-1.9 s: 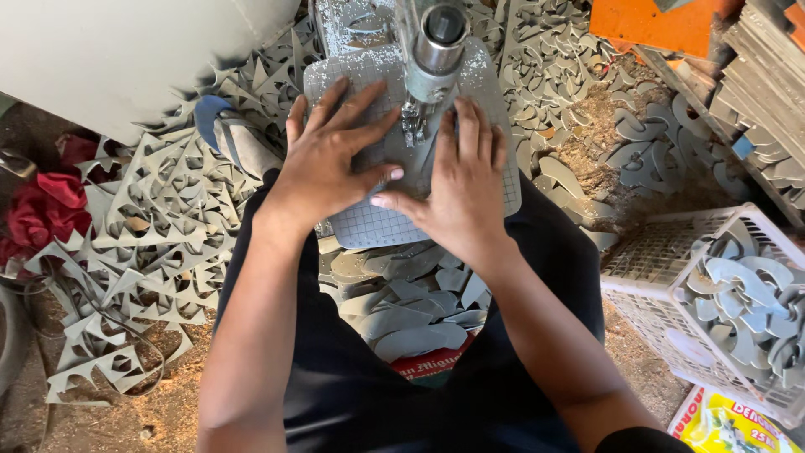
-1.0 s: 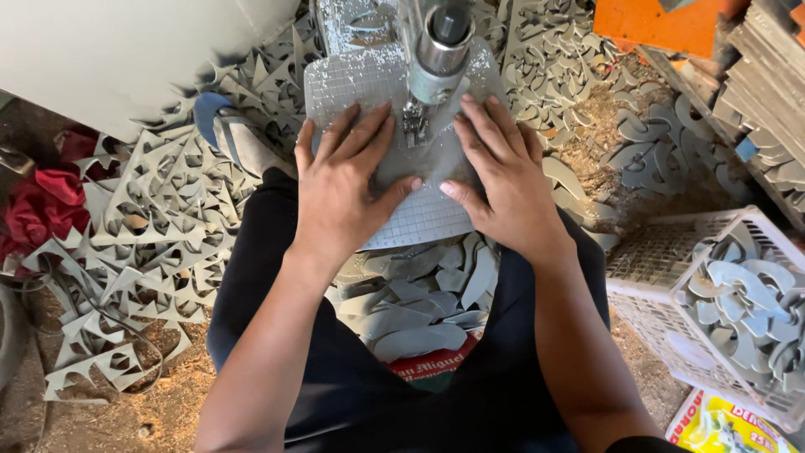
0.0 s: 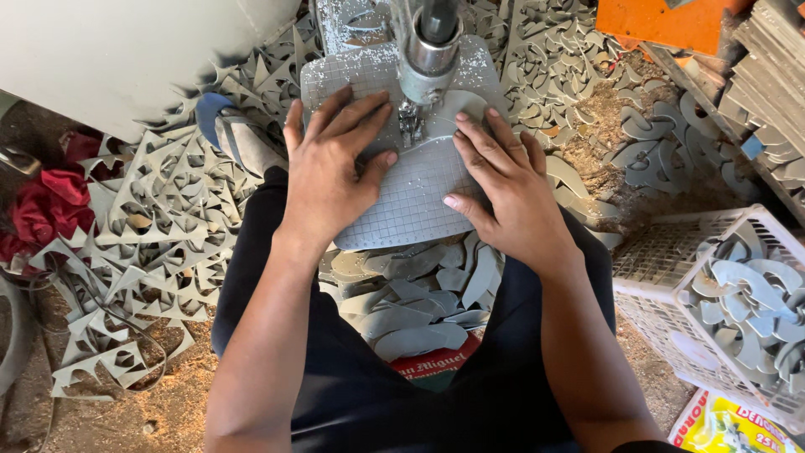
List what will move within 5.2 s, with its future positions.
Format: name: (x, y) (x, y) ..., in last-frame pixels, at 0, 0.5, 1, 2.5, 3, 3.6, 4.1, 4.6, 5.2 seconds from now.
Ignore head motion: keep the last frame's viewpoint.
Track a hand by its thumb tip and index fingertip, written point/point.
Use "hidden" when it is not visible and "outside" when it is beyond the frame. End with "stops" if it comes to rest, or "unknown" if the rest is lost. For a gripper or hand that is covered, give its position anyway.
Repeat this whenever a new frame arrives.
curved gray board piece: (423, 125) (505, 196) (605, 195) (749, 160) hidden hidden hidden hidden hidden
curved gray board piece: hidden hidden hidden hidden hidden (506, 300) (595, 209) (580, 236) (616, 199)
left hand: (396, 167)/(396, 115) (469, 226)/(467, 189) (563, 212)/(559, 182) (530, 213)/(526, 198) (550, 204)/(533, 200) (514, 179)/(509, 176) (572, 236)/(566, 222) (556, 244)/(567, 222) (572, 237)/(579, 210)
right hand: (455, 209)/(469, 148) (521, 281)/(538, 228) (609, 271)/(626, 224) (771, 197)/(771, 192) (485, 284)/(487, 277) (510, 300)/(510, 296) (620, 206)/(621, 198) (622, 241)/(621, 235) (633, 216)/(625, 194)

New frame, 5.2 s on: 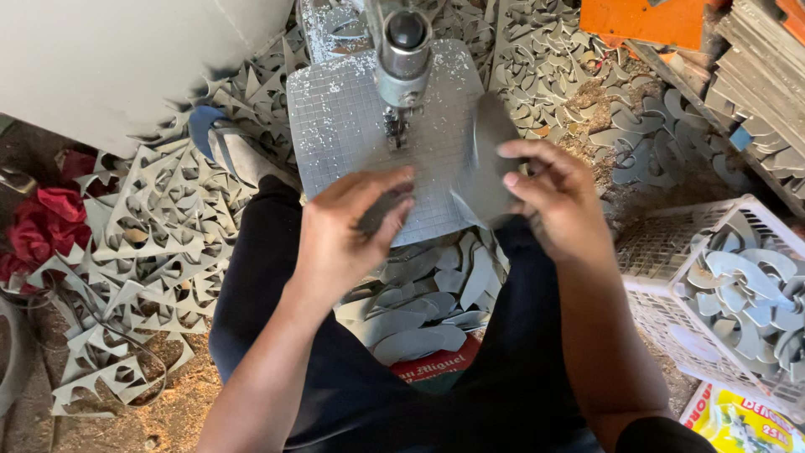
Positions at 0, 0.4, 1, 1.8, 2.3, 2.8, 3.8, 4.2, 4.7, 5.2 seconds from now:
curved gray board piece: (487, 161) (446, 172) (425, 179) (420, 178) (415, 177) (412, 178) (407, 173) (408, 169) (406, 166) (403, 165)
left hand: (412, 207)/(412, 170) (406, 218)/(396, 187) (401, 210)/(379, 168) (405, 204)/(383, 161) (400, 198)/(379, 159) (394, 198)/(378, 161) (383, 185)/(377, 141) (381, 180)/(378, 132) (379, 172)/(376, 115) (376, 167)/(365, 108)
right hand: (505, 181)/(499, 155) (473, 215)/(462, 201) (453, 207)/(450, 166) (452, 211)/(445, 176) (444, 211)/(438, 178) (440, 208)/(439, 179) (430, 201)/(435, 173) (428, 205)/(436, 178) (421, 201)/(433, 177) (416, 197)/(427, 176)

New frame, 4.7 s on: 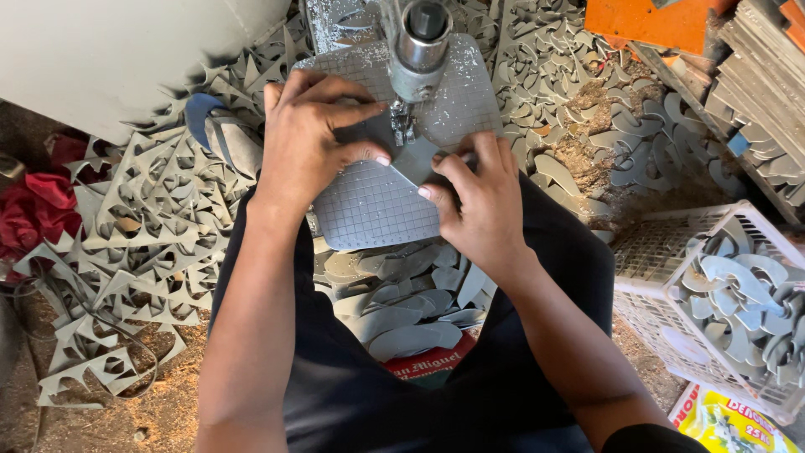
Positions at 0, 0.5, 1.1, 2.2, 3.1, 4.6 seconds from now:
left hand: (384, 163)/(383, 106) (381, 158)/(372, 100) (404, 174)/(371, 115) (397, 164)/(377, 98) (392, 158)/(392, 92) (392, 144)/(383, 89)
right hand: (425, 192)/(438, 169) (420, 189)/(432, 168) (412, 182)/(434, 168) (429, 219)/(448, 144) (413, 225)/(436, 110) (403, 219)/(439, 107)

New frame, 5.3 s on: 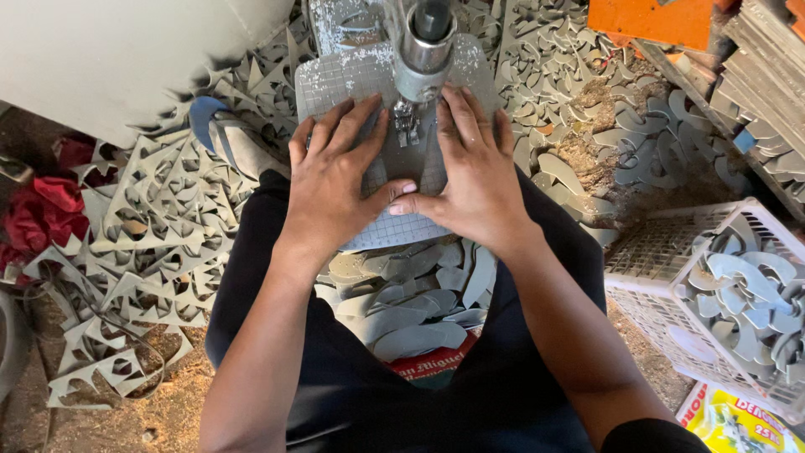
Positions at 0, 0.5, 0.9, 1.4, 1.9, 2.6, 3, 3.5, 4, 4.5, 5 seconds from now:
curved gray board piece: (404, 154) (403, 151) (395, 145) (404, 134) (410, 128) (407, 119) (394, 90) (345, 62) (417, 198) (691, 154) hidden
left hand: (412, 192)/(382, 116) (400, 190)/(386, 109) (395, 185)/(382, 104) (393, 172)/(367, 112) (387, 162)/(375, 125) (379, 143)/(367, 116) (379, 101)/(367, 80) (340, 121)/(322, 106) (376, 222)/(369, 218) (381, 174)/(379, 163) (379, 164)/(375, 157)
right hand: (396, 217)/(450, 104) (372, 202)/(446, 113) (420, 197)/(448, 111) (432, 195)/(451, 119) (441, 200)/(451, 139) (441, 200)/(446, 143) (433, 190)/(444, 130) (527, 109)/(566, 56) (459, 201)/(454, 175) (709, 187)/(692, 168) (445, 241)/(443, 219)

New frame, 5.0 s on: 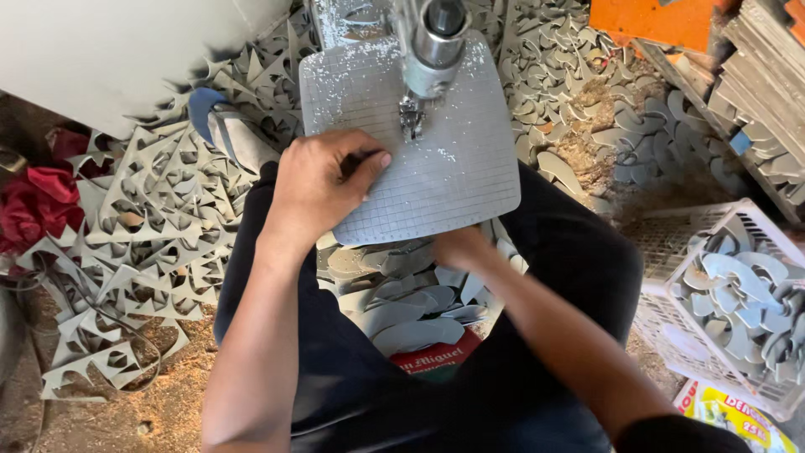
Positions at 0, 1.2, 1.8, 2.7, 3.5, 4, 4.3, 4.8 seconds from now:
curved gray board piece: hidden (452, 191) (441, 173) (439, 167) (437, 164) (434, 163) stops
left hand: (384, 161)/(380, 154) (408, 214)/(400, 163) (414, 200)/(388, 146) (413, 188)/(387, 145) (411, 182)/(389, 139) (400, 175)/(388, 130) (395, 169)/(389, 123) (391, 163)/(390, 115)
right hand: (446, 240)/(444, 218) (498, 190)/(497, 162) (470, 206)/(470, 161) (470, 194)/(467, 151) (464, 190)/(470, 147) (455, 189)/(474, 154) (452, 192)/(471, 159) (447, 191)/(467, 158)

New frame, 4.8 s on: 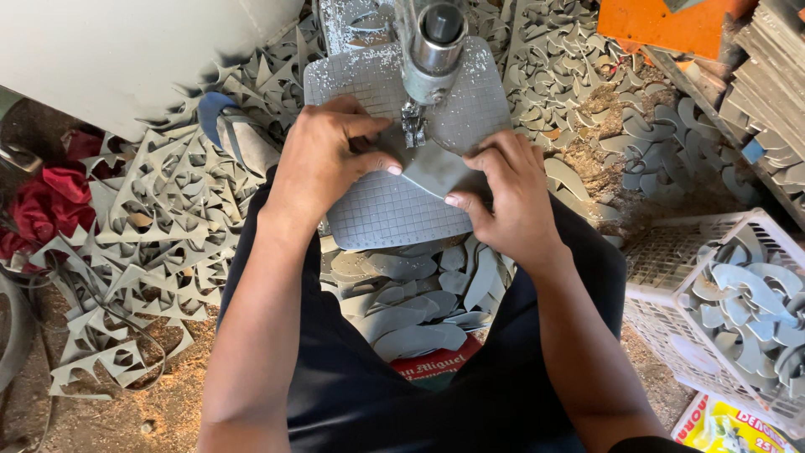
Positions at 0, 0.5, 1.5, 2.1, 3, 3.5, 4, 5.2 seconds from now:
curved gray board piece: (430, 167) (428, 165) (424, 159) (420, 154) (422, 153) (421, 154) (420, 158) (411, 153)
left hand: (392, 170)/(391, 120) (392, 163)/(391, 117) (391, 152)/(379, 98) (424, 171)/(390, 106) (412, 169)/(403, 93) (408, 161)/(399, 80) (420, 172)/(391, 101) (411, 211)/(372, 116)
right hand: (449, 197)/(470, 164) (445, 194)/(470, 163) (434, 184)/(463, 156) (423, 183)/(456, 160) (408, 174)/(442, 159) (401, 167)/(439, 154) (444, 183)/(450, 146) (461, 155)/(445, 118)

